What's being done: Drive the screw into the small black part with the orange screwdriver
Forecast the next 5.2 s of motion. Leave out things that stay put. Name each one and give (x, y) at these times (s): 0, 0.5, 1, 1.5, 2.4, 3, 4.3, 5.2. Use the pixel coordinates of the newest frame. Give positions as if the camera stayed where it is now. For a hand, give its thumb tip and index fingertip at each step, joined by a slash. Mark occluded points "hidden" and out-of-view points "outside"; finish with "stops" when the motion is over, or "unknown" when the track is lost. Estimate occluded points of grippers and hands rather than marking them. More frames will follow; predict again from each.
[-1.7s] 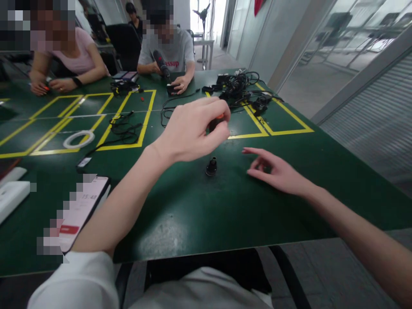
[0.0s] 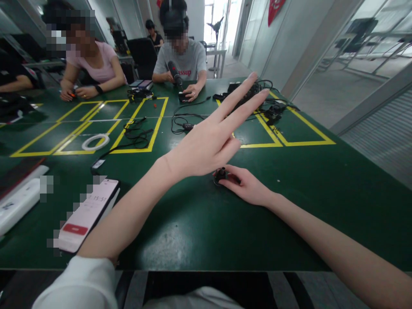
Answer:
left hand: (233, 134)/(283, 105) (238, 138)/(239, 135) (244, 146)/(238, 136) (233, 147)/(249, 139) (227, 145)/(241, 136) (231, 139)/(247, 133) (237, 148)/(251, 138) (242, 147)/(252, 133)
right hand: (219, 181)/(212, 172) (219, 181)/(212, 174) (219, 181)/(217, 180) (219, 182)/(215, 176) (217, 184)/(220, 174) (220, 179)/(215, 168) (220, 181)/(217, 176) (221, 181)/(216, 174)

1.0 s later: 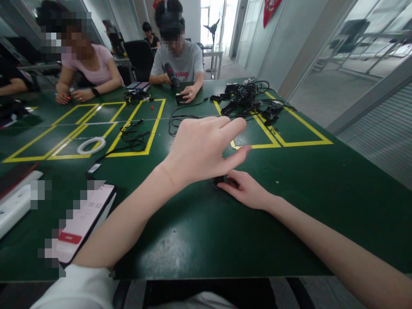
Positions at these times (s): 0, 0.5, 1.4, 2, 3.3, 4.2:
left hand: (241, 148)/(235, 138) (230, 150)/(246, 142) (224, 148)/(238, 139) (228, 142)/(244, 135) (234, 151)/(248, 141) (239, 149)/(249, 135)
right hand: (217, 184)/(215, 182) (217, 184)/(213, 179) (215, 187)/(218, 177) (219, 181)/(212, 170) (219, 183)/(215, 178) (219, 183)/(214, 177)

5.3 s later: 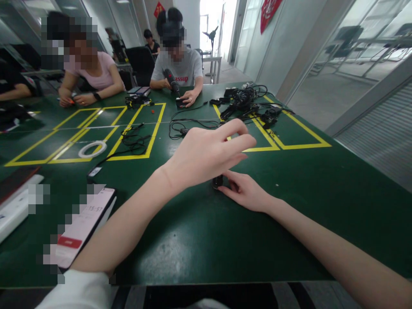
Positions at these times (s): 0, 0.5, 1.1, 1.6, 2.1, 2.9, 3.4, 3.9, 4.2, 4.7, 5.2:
orange and black screwdriver: hidden hidden (223, 163) (223, 164) (224, 166) (228, 156) (216, 156) (206, 157) (190, 179) (200, 184) (202, 145)
small black part: (218, 182) (218, 182) (224, 185) (219, 183) hidden hidden (220, 184) (218, 180) (221, 180) (228, 183) (218, 178)
left hand: (242, 153)/(243, 148) (232, 149)/(241, 146) (230, 154)/(243, 149) (232, 151)/(245, 148) (230, 156)/(246, 149) (231, 152)/(252, 146) (231, 150)/(250, 144) (216, 133)/(232, 125) (200, 167)/(207, 161) (213, 178)/(214, 170) (207, 138)/(212, 123)
right hand: (220, 187)/(215, 181) (219, 187)/(214, 179) (219, 187)/(215, 181) (219, 187)/(216, 182) (219, 187)/(215, 181) (219, 187)/(216, 183) (220, 187)/(216, 182) (218, 185)/(209, 172) (219, 184)/(212, 168) (226, 181)/(214, 166) (220, 185)/(213, 165)

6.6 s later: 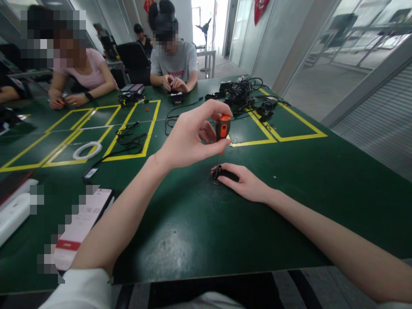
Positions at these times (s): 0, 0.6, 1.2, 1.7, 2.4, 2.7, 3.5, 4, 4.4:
orange and black screwdriver: (221, 137) (223, 138) (220, 141) (221, 143) (223, 150) (219, 148) (219, 143) (219, 140) hidden
left hand: (226, 142)/(230, 118) (234, 146)/(232, 125) (229, 144)/(231, 134) (230, 139)/(248, 129) (234, 125)/(239, 146) (235, 130)/(233, 126) (225, 133)/(247, 125) (230, 136)/(240, 134) (228, 139)/(246, 133)
right hand: (217, 177)/(211, 175) (217, 177)/(212, 175) (217, 177)/(211, 174) (217, 178)/(213, 176) (216, 179)/(212, 177) (216, 178)/(211, 174) (217, 180)/(208, 166) (217, 181)/(212, 174) (217, 181)/(212, 174)

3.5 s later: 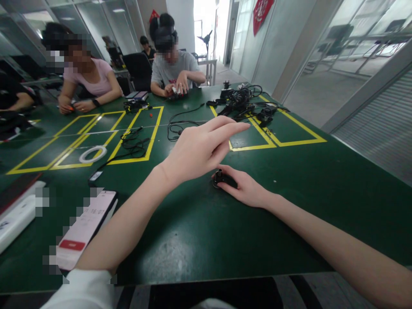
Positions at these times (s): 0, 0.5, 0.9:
left hand: (225, 138)/(246, 131) (230, 141)/(239, 140) (228, 144)/(245, 138)
right hand: (218, 184)/(209, 170) (218, 185)/(213, 178) (218, 185)/(213, 178)

